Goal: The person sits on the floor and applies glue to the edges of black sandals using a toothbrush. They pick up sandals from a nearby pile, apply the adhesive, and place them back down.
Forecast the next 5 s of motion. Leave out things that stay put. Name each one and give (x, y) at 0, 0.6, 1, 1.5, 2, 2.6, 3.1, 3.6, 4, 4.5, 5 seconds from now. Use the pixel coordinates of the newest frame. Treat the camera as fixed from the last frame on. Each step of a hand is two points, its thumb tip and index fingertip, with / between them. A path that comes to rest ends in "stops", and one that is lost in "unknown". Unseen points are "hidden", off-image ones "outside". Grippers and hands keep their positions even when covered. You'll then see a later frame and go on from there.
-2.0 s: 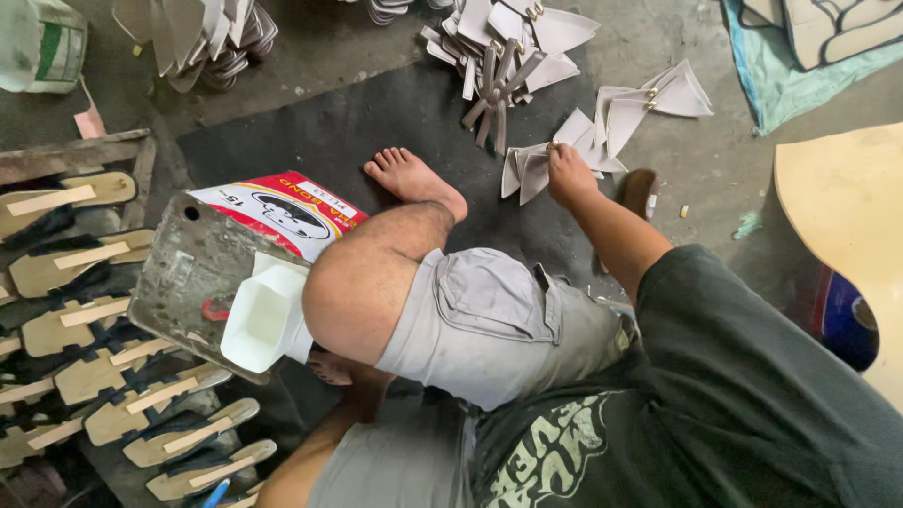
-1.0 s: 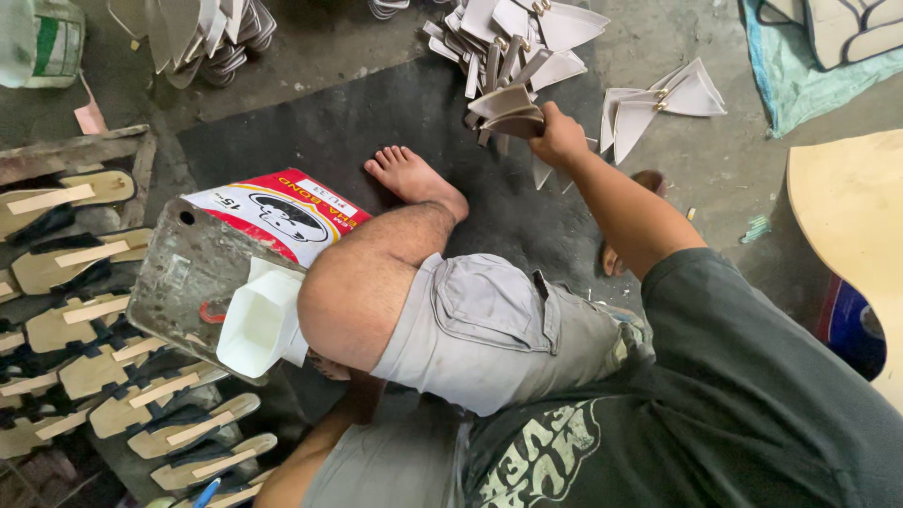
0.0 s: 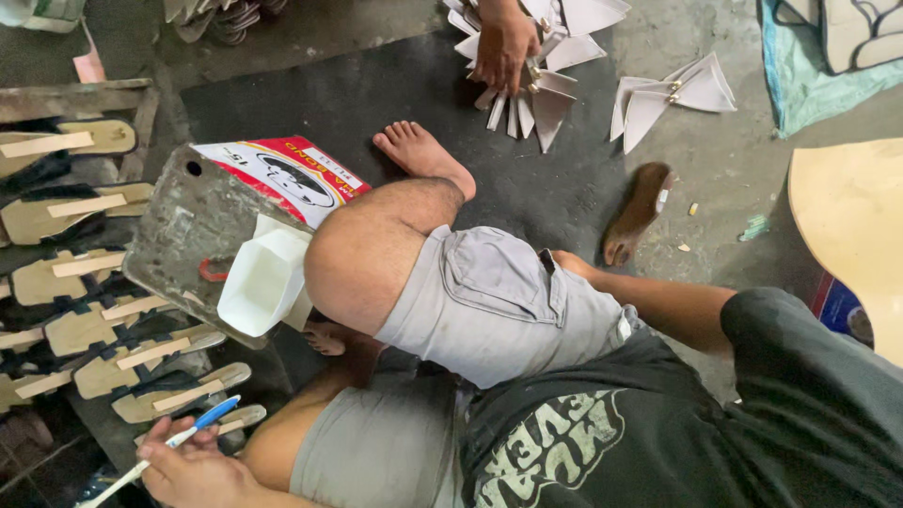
white and blue toothbrush: (155, 454) (170, 459) (155, 463) (143, 474) stops
left hand: (142, 452)/(169, 424) (147, 463)/(177, 433) (140, 456)/(167, 429) (132, 465)/(156, 438) (129, 464)/(155, 437) (138, 460)/(161, 433) (132, 463)/(157, 438) (133, 464)/(158, 437) (133, 463)/(157, 436) (138, 464)/(164, 436) (141, 461)/(164, 434)
right hand: (529, 268)/(523, 263) (528, 262)/(528, 264) (492, 208)/(491, 208) (372, 429)/(364, 414) stops

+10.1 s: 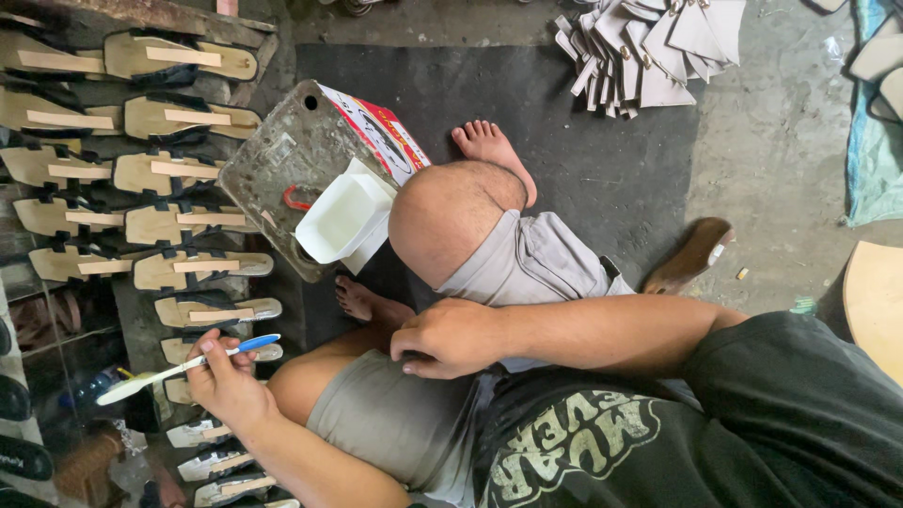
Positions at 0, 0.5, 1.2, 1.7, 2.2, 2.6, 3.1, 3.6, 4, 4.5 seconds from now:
white and blue toothbrush: (188, 367) (187, 367) (172, 382) (204, 259) (227, 223) (226, 217) (214, 226) (235, 286) (280, 398) (483, 344)
black strapped sandal with tan underside: hidden hidden outside outside outside outside outside outside outside (380, 430)
left hand: (205, 341)/(213, 333) (205, 342)/(213, 334) (195, 361)/(193, 340) (239, 304)/(218, 284) (143, 197)/(71, 188) (155, 224)/(97, 221) (65, 474)/(109, 432) outside (338, 461)/(327, 449) (417, 467)/(379, 400)
right hand: (411, 374)/(403, 357) (410, 373)/(401, 357) (372, 389)/(355, 364) (181, 279)/(164, 273) (227, 241)/(245, 224) (225, 237)/(249, 224) (231, 256)/(226, 243) (247, 312)/(250, 293) (283, 436)/(291, 422) (493, 408)/(466, 369)

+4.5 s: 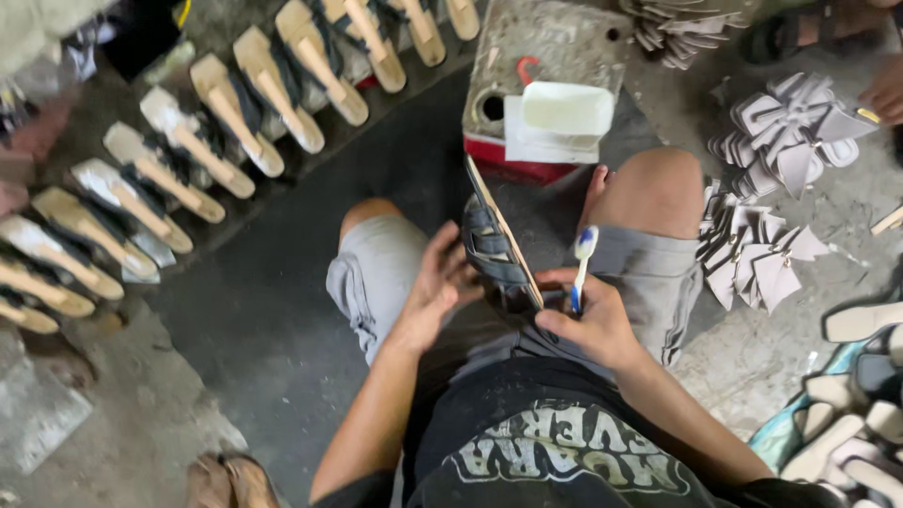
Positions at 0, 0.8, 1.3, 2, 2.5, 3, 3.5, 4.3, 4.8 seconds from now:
white and blue toothbrush: (580, 278) (572, 117) (606, 159) (536, 277) (539, 288) (548, 287) (545, 296) (548, 304) (614, 298)
black strapped sandal with tan underside: (501, 240) (424, 279) (425, 247) (476, 228) (479, 222) (506, 246) (504, 256) (508, 302) (519, 281)
left hand: (466, 290)/(462, 231) (441, 290)/(406, 243) (466, 284)/(400, 234) (493, 285)/(475, 270) (498, 281)/(470, 267) (517, 305)/(482, 255) (514, 327)/(472, 235) (497, 354)/(485, 248) (463, 285)/(483, 239)
right hand: (533, 318)/(533, 281) (568, 122)/(563, 117) (599, 158)/(596, 150) (539, 279)/(535, 266) (539, 285)/(539, 275) (547, 283)/(547, 276) (546, 296)/(548, 287) (550, 300)/(549, 292) (608, 282)/(600, 273)

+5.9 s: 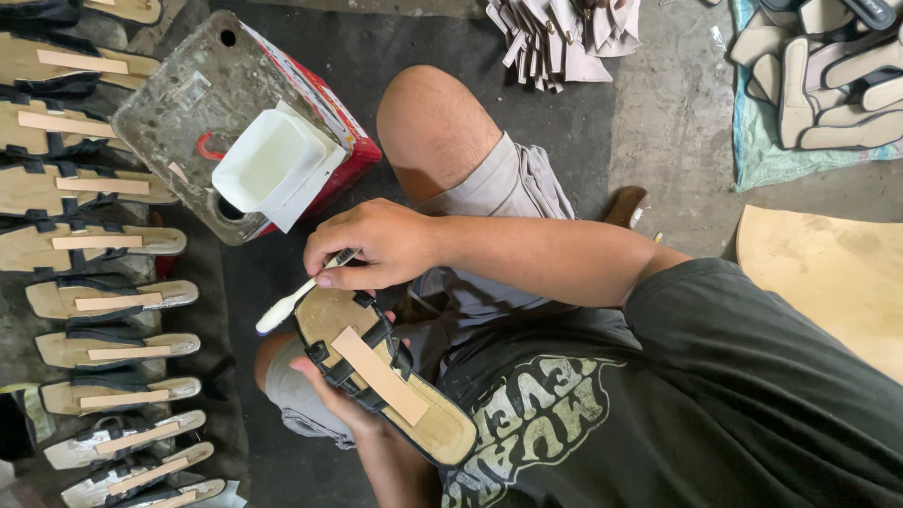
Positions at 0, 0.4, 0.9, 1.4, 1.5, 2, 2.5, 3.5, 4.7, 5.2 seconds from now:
white and blue toothbrush: (313, 284) (310, 275) (367, 310) (338, 307) (355, 314) (372, 339) (376, 320) (403, 355) (367, 322) (284, 125)
black strapped sandal with tan underside: (381, 375) (372, 344) (387, 357) (340, 346) (360, 365) (358, 400) (363, 404) (373, 410) (411, 380) (408, 360)
left hand: (289, 367)/(341, 304) (283, 358)/(319, 300) (280, 374)/(283, 308) (245, 358)/(237, 303) (285, 378)/(273, 323) (301, 410)/(281, 353) (312, 412)/(297, 348) (311, 417)/(300, 357) (325, 387)/(342, 332) (372, 385)/(345, 334)
right hand: (328, 282)/(322, 273) (332, 279)/(322, 275) (364, 308)/(349, 302) (338, 306)/(325, 302) (357, 315)/(344, 312) (371, 337)/(359, 335) (372, 315)/(365, 314) (402, 349)/(392, 350) (375, 325)/(362, 321) (276, 150)/(278, 147)

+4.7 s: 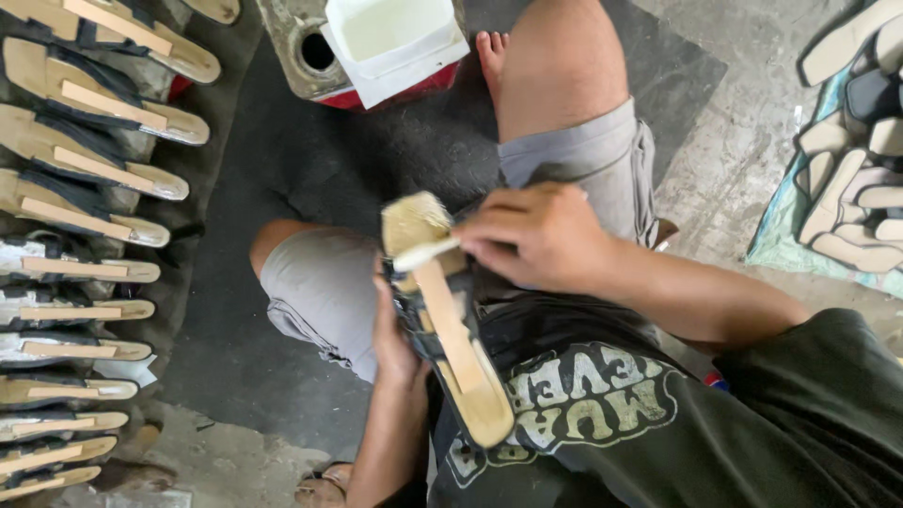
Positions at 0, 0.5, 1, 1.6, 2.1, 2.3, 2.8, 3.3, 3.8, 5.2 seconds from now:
white and blue toothbrush: (463, 241) (463, 17) (533, 51) (494, 245) (520, 264) (524, 252) (523, 256) (533, 278) (559, 205) (487, 254)
black strapped sandal with tan underside: (443, 317) (450, 298) (412, 260) (423, 260) (417, 260) (425, 258) (432, 258) (402, 248) (432, 206) (411, 250)
left hand: (369, 279)/(397, 240) (414, 301)/(396, 243) (386, 281)/(343, 225) (433, 293)/(354, 219) (416, 285)/(346, 215) (430, 286)/(354, 214) (430, 284)/(364, 208) (395, 273)/(329, 210) (427, 265)/(324, 227) (420, 258)/(396, 281)
right hand: (467, 248)/(461, 237) (440, 36)/(441, 36) (508, 65)/(515, 60) (493, 243)/(486, 235) (515, 261)/(510, 254) (526, 251)/(520, 245) (521, 256)/(517, 247) (531, 279)/(530, 267) (505, 214)/(522, 198) (495, 257)/(477, 243)

